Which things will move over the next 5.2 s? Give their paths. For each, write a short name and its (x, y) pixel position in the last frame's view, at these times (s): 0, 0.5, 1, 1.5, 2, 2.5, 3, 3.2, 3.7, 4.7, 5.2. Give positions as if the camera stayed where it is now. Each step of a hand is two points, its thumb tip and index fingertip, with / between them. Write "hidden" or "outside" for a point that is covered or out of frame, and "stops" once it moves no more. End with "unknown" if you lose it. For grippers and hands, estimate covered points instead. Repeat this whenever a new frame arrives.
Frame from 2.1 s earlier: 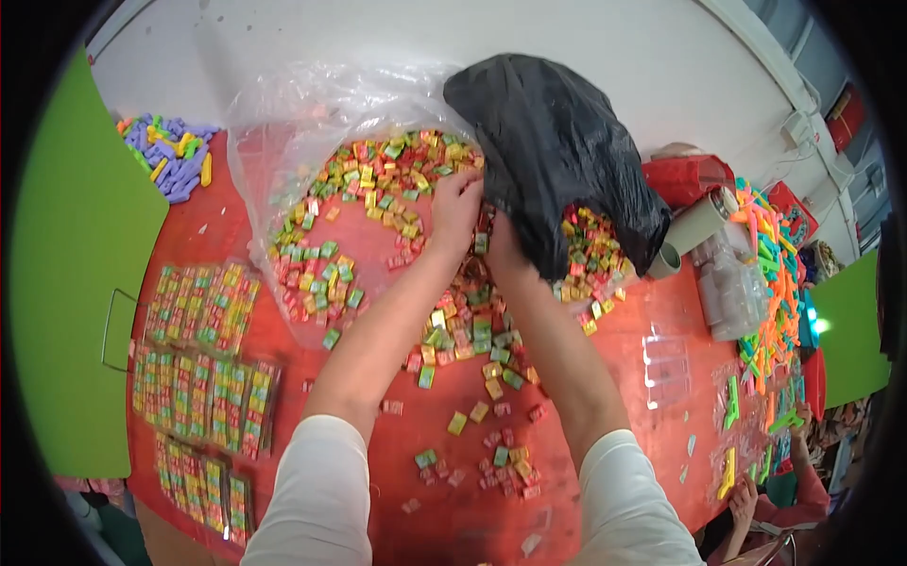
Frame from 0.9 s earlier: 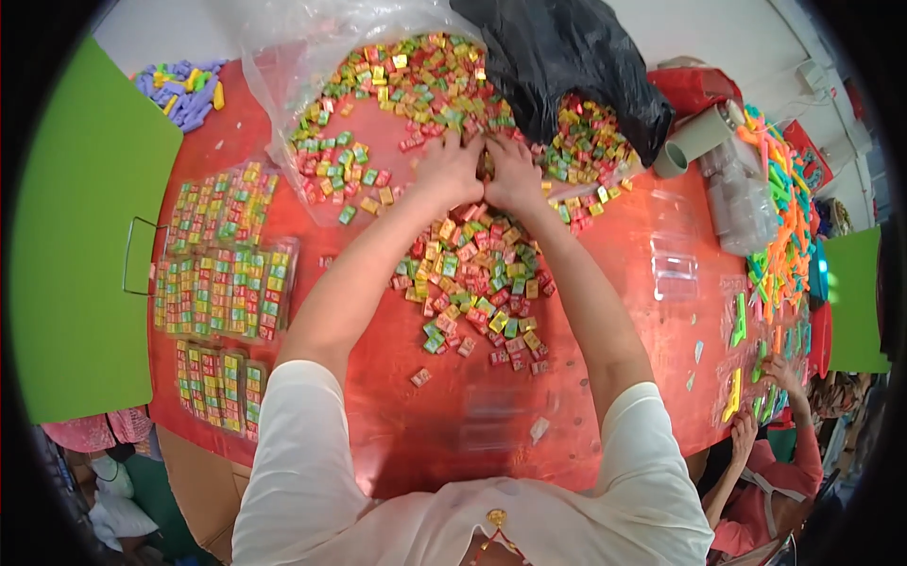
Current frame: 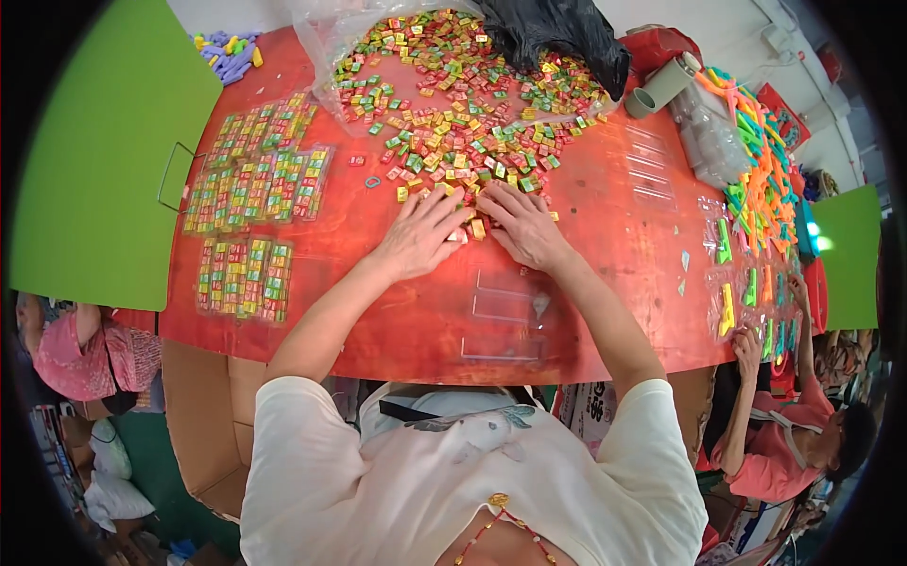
clear plastic tray: (510, 300) (510, 300) (510, 300) (489, 318) (471, 334) stops
left hand: (454, 241)/(465, 207) (493, 244)/(509, 214) (435, 265)/(443, 233) (423, 286)/(425, 255) (424, 256)/(416, 233) (413, 267)/(410, 250) (433, 267)/(438, 245) (430, 276)/(434, 252) (443, 269)/(443, 249) (432, 268)/(427, 244) (430, 274)/(421, 237)
right hand: (495, 232)/(482, 196) (531, 216)/(523, 188) (529, 288)/(526, 261) (479, 335)/(471, 306) (464, 243)/(464, 225) (462, 243)/(460, 239) (464, 271)/(459, 250) (454, 271)/(453, 252) (464, 253)/(465, 245) (448, 257)/(435, 249) (454, 223)/(459, 220)

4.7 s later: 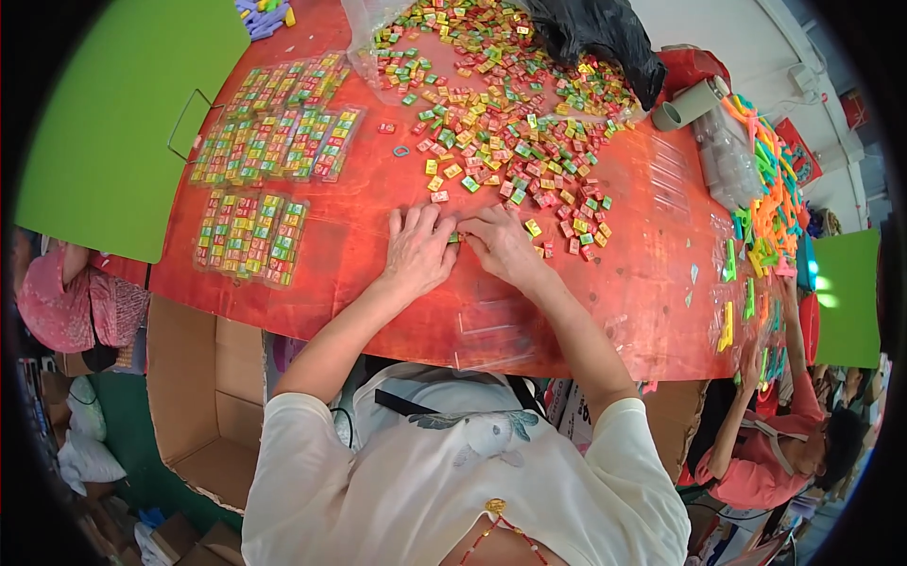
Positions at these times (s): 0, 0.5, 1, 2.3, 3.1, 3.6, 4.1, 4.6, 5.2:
clear plastic tray: (495, 314) (495, 314) (495, 314) (495, 314) (495, 314) (521, 296) (512, 296) (510, 295) (530, 287)
row of small colorful blocks: (453, 236) (452, 234) (452, 239) (458, 232) (514, 290) (514, 286) (503, 286) (504, 286) (528, 283)
left hand: (453, 248)/(451, 222) (450, 254)/(447, 215) (449, 257)/(447, 214) (440, 250)/(442, 221) (505, 299)/(515, 269) (498, 319)/(501, 267) (494, 317)/(486, 258) (494, 318)/(495, 261) (518, 299)/(531, 264)
right hand: (471, 238)/(460, 228) (481, 205)/(487, 203) (494, 196)/(495, 195) (481, 236)/(471, 212) (544, 292)/(540, 269) (549, 288)/(552, 276) (520, 295)/(515, 285) (523, 298)/(513, 280) (555, 287)/(561, 267)

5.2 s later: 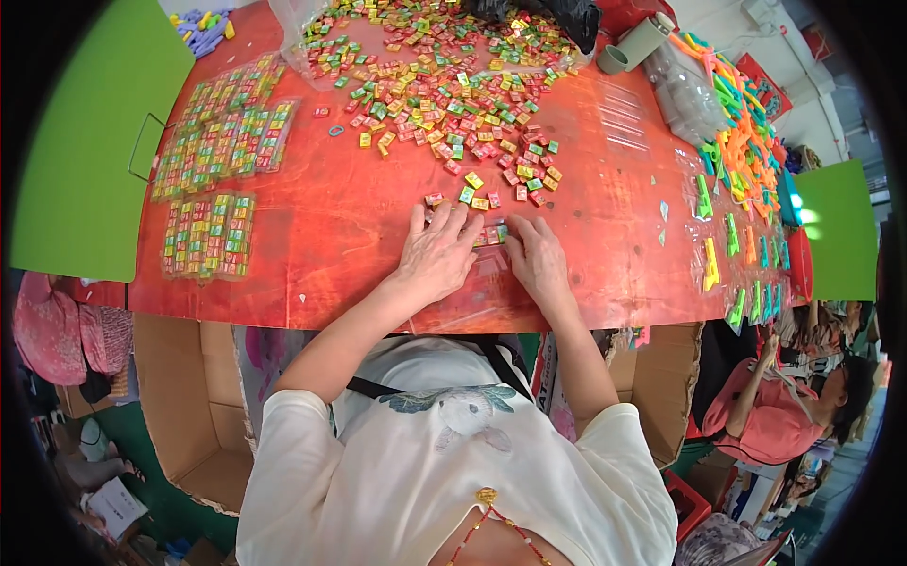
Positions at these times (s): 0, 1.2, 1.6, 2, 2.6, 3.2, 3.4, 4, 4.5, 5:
clear plastic tray: (478, 239) (327, 214) stops
row of small colorful blocks: (479, 238) (325, 212) stops
row of small colorful blocks: hidden hidden (450, 229) (442, 228) (445, 231) (438, 232) (432, 233) (410, 235) (435, 223) (447, 228)
left hand: (472, 256)/(478, 217) (393, 220)/(388, 194) (437, 237)/(429, 230) (421, 198)/(428, 184) (420, 244)/(413, 220) (438, 198)/(441, 181) (425, 201)/(423, 189) (392, 239)/(384, 227) (416, 243)/(408, 209) (431, 242)/(433, 216)
right hand: (510, 239)/(513, 218) (469, 230)/(469, 216) (456, 239)/(464, 232) (470, 216)/(477, 213) (469, 225)/(477, 222) (454, 227)/(457, 207) (444, 244)/(443, 217) (421, 250)/(422, 226) (454, 238)/(452, 203) (474, 210)/(481, 191)

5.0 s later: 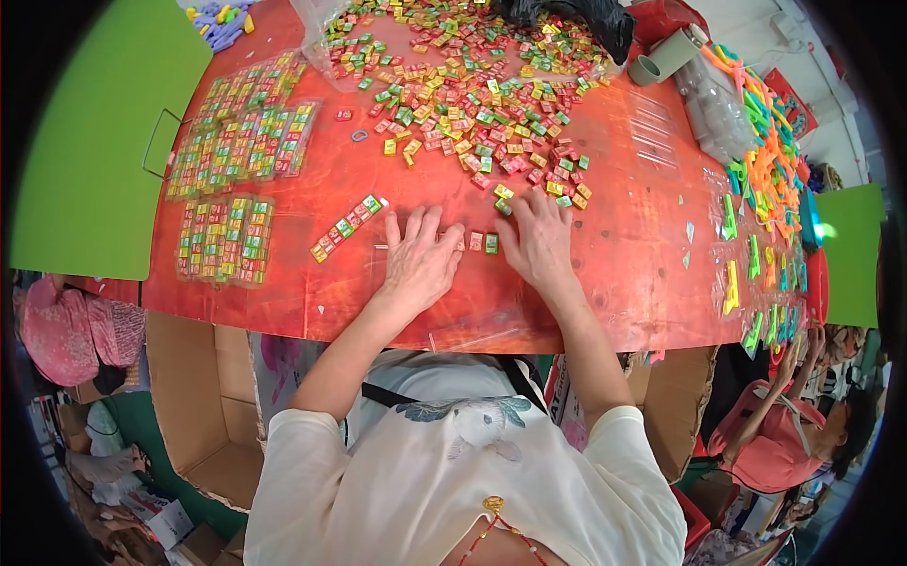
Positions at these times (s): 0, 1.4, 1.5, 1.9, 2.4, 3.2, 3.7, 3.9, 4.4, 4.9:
clear plastic tray: (472, 338) (472, 338) (472, 338) (472, 301) stops
left hand: (455, 255)/(457, 229) (382, 268)/(387, 232) (386, 294)/(389, 257) (389, 300)/(385, 264) (421, 261)/(432, 216) (453, 254)/(453, 232) (454, 250)/(456, 228) (455, 249)/(456, 229) (456, 248)/(454, 234) (459, 263)/(459, 253)
right hand: (500, 225)/(508, 206) (498, 293)/(492, 257) (488, 323)/(478, 291) (485, 294)/(483, 269) (523, 238)/(530, 232) (497, 257)/(501, 227) (510, 248)/(516, 241) (510, 246)/(516, 240) (505, 249)/(510, 235) (501, 270)/(503, 249)

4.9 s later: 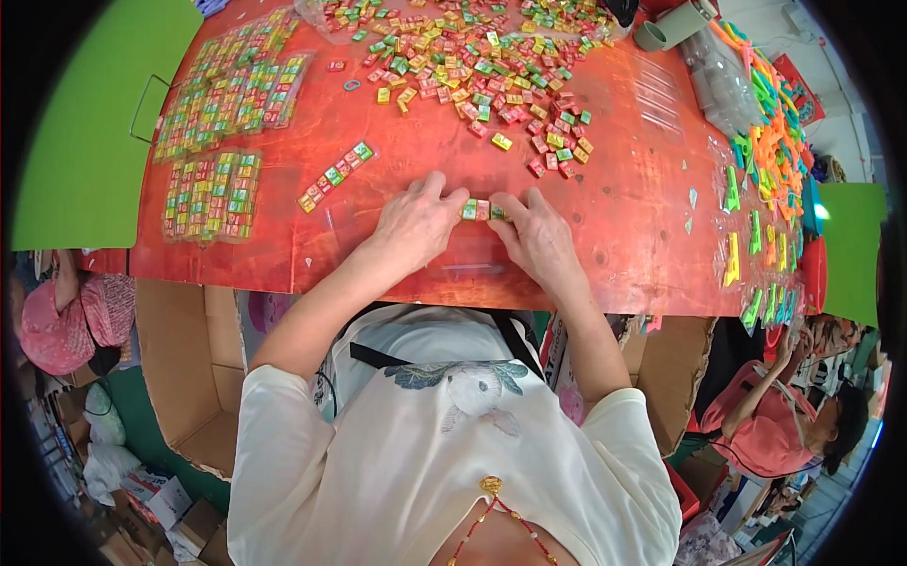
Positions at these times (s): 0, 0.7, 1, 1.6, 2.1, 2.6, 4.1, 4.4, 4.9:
clear plastic tray: (469, 253) (472, 261) (474, 261) (464, 262) (548, 244) (558, 251) stops
clear plastic tray: hidden (346, 250) (346, 250) (346, 250) (359, 255) (459, 198) (463, 207) stops
row of small colorful blocks: (471, 209) (475, 260) (476, 260) (463, 262) (542, 243) (557, 250) stops
left hand: (453, 216)/(453, 205) (454, 291)/(456, 238) (453, 288)/(459, 237) (412, 278)/(400, 231) (397, 281)/(411, 246) (454, 238)/(497, 230) (441, 144)/(443, 124) (433, 132)/(434, 119) (432, 135)/(435, 124)
right hand: (496, 223)/(500, 201) (512, 276)/(511, 245) (510, 278)/(513, 242) (448, 290)/(435, 255) (538, 264)/(534, 235) (536, 214)/(540, 184) (488, 166)/(495, 154) (482, 181)/(488, 167) (464, 176)/(472, 161)

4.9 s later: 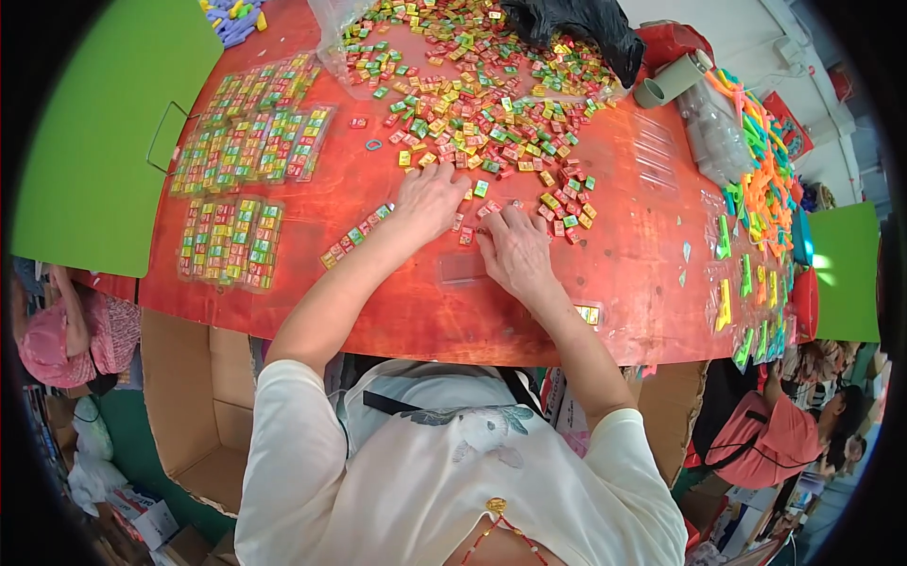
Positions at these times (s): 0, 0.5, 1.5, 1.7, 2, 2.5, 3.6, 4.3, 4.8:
row of small colorful blocks: hidden (453, 220) (470, 226) (472, 228) (478, 229) (451, 216) (472, 213) (461, 209) (455, 210)
left hand: (451, 197)/(453, 186) (441, 232)/(431, 216) (459, 239)/(464, 216) (465, 240)/(472, 212) (468, 239)/(472, 217) (451, 227)/(452, 207) (458, 226)/(457, 205) (447, 221)/(449, 197) (445, 219)/(445, 197)
right hand: (480, 239)/(488, 225) (483, 235)/(489, 217) (488, 239)/(492, 218) (495, 240)/(498, 220) (524, 213)/(526, 202) (483, 181)/(486, 176) (508, 231)/(512, 220) (480, 203)/(484, 195) (473, 201)/(484, 194)

